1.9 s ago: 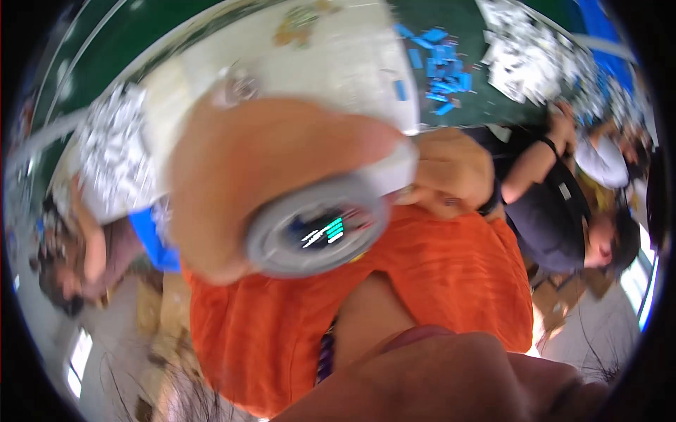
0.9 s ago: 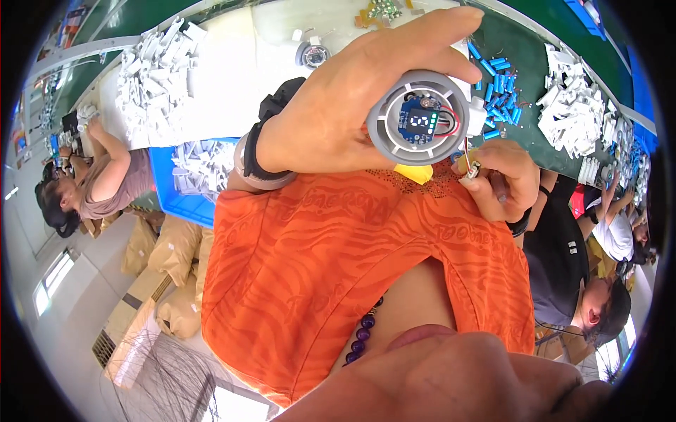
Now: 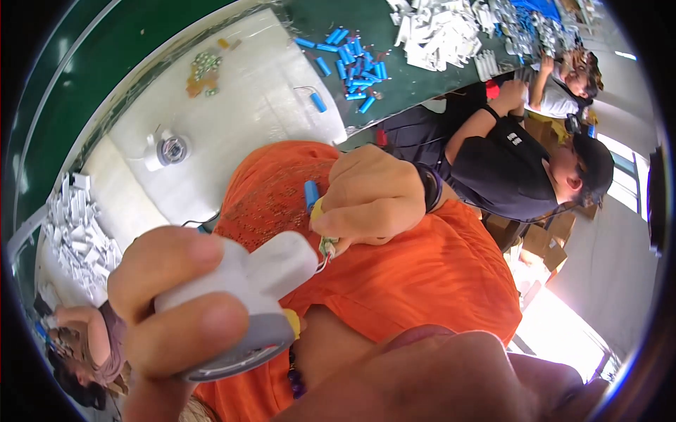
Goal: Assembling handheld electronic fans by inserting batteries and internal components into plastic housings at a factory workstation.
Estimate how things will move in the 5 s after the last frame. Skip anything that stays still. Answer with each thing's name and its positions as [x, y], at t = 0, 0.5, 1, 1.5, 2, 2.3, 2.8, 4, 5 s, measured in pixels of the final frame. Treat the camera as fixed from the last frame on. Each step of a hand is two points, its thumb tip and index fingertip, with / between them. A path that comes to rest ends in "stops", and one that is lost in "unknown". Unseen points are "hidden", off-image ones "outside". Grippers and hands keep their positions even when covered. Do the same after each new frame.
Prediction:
white and grey fan head: [227, 308] [234, 303] [233, 283] [250, 166] [246, 167] [256, 161] [273, 152] [240, 131] [260, 161]
small green circuit board: [327, 247] [329, 249] [323, 231] hidden hidden hidden hidden hidden [285, 135]
blue battery with wires: [312, 195] [314, 193] [309, 178] hidden hidden hidden hidden hidden hidden
left hand: [313, 343]/[264, 232] [215, 398]/[195, 324] [237, 356]/[160, 280] [271, 165]/[270, 120] [261, 162]/[267, 133] [267, 160]/[269, 129] [282, 166]/[279, 116] [273, 164]/[235, 78] [265, 157]/[273, 138]
right hand: [328, 258]/[319, 229] [332, 260]/[325, 231] [333, 246]/[316, 216] [212, 111]/[220, 95] [206, 121]/[216, 105] [205, 115]/[217, 100] [225, 93]/[226, 86] [286, 115]/[282, 122] [283, 125]/[278, 121]

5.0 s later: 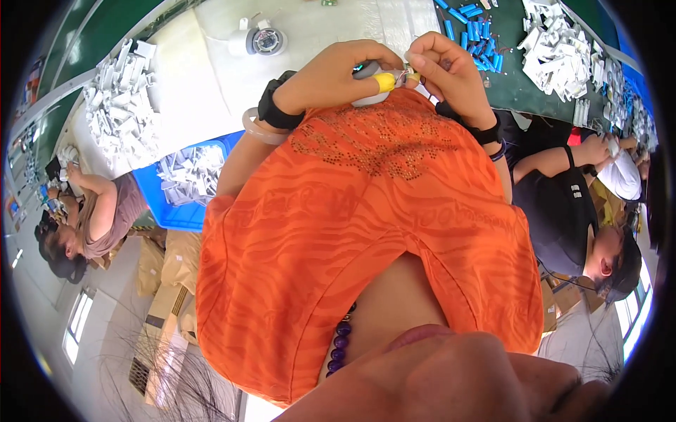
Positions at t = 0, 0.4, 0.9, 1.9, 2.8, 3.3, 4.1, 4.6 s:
white and grey fan head: [372, 84] [375, 88] [375, 84] hidden [369, 93] [364, 88] [377, 79] [379, 70]
small green circuit board: [410, 72] [411, 73] [410, 64] hidden [376, 71] [370, 59] [377, 44] [414, 32]
left hand: [379, 82]/[395, 69] [394, 83]/[395, 73] [390, 78]/[389, 70] [398, 78]/[400, 75] [372, 53]/[380, 54] [363, 43]/[373, 45] [365, 35]/[373, 32] [389, 62]/[389, 46]
right hand: [414, 61]/[407, 56] [415, 61]/[411, 59] [423, 78]/[415, 76] [403, 96]/[407, 92] [415, 104]/[417, 104] [414, 63]/[411, 66] [377, 65]/[373, 59] [404, 45]/[404, 45]

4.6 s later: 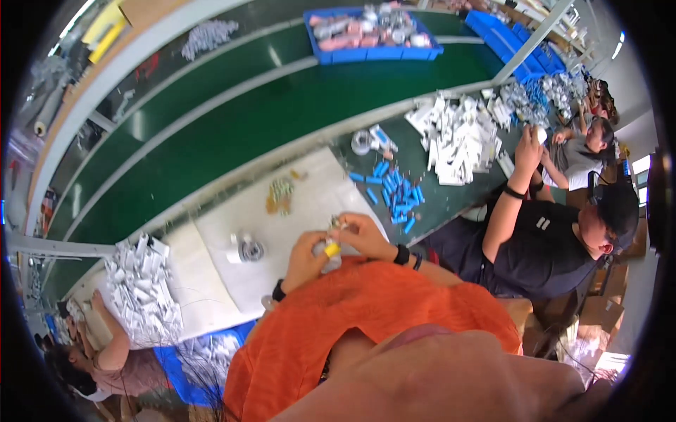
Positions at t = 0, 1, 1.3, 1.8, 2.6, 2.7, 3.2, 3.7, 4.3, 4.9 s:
white and grey fan head: [327, 256] hidden hidden [310, 257] [311, 247] stops
small green circuit board: [337, 223] [397, 247] [410, 253] [396, 234] [370, 228] [376, 223] hidden hidden hidden hidden
blue battery with wires: hidden [363, 240] [363, 240] [363, 240] [363, 227] [368, 221] [390, 207] [379, 212] [389, 216] [383, 213]
left hand: [331, 248]/[328, 237] [336, 271]/[336, 264] [310, 274]/[312, 268] [309, 241]/[313, 238] [306, 238]/[305, 228] [305, 238]/[304, 227] [310, 239]/[311, 229] [314, 236]/[317, 225] stops
right hand: [334, 235]/[335, 234] [347, 267]/[363, 272] [397, 243]/[397, 257] [386, 234]/[384, 231] [358, 232]/[359, 235] [363, 226]/[363, 229] [386, 201]/[387, 210] [370, 213]/[369, 222] [385, 210]/[385, 219] [378, 212]/[379, 222]

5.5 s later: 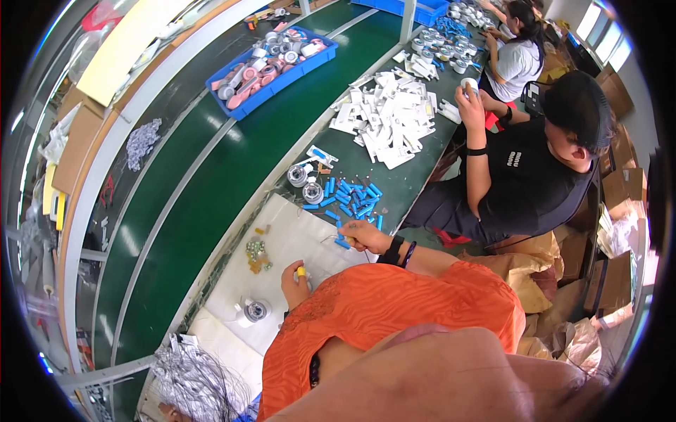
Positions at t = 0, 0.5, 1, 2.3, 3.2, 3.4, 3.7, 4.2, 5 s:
small green circuit board: hidden hidden hidden hidden [277, 280] [286, 283] [313, 269] hidden hidden
blue battery with wires: [339, 227] [334, 131] outside hidden hidden hidden hidden hidden hidden
left hand: [301, 274]/[300, 263] [303, 277]/[302, 269] [292, 279]/[290, 271] [271, 251]/[269, 240] [276, 285]/[278, 279] [280, 289]/[282, 283] [280, 290]/[281, 283] [294, 305]/[297, 298] [297, 307]/[292, 294]
right hand: [340, 230]/[343, 235] [334, 134]/[336, 135] outside [245, 149]/[240, 158] [277, 279]/[276, 281] [285, 283]/[286, 280] [321, 270]/[323, 268] [395, 291]/[400, 288] [333, 268]/[340, 269]

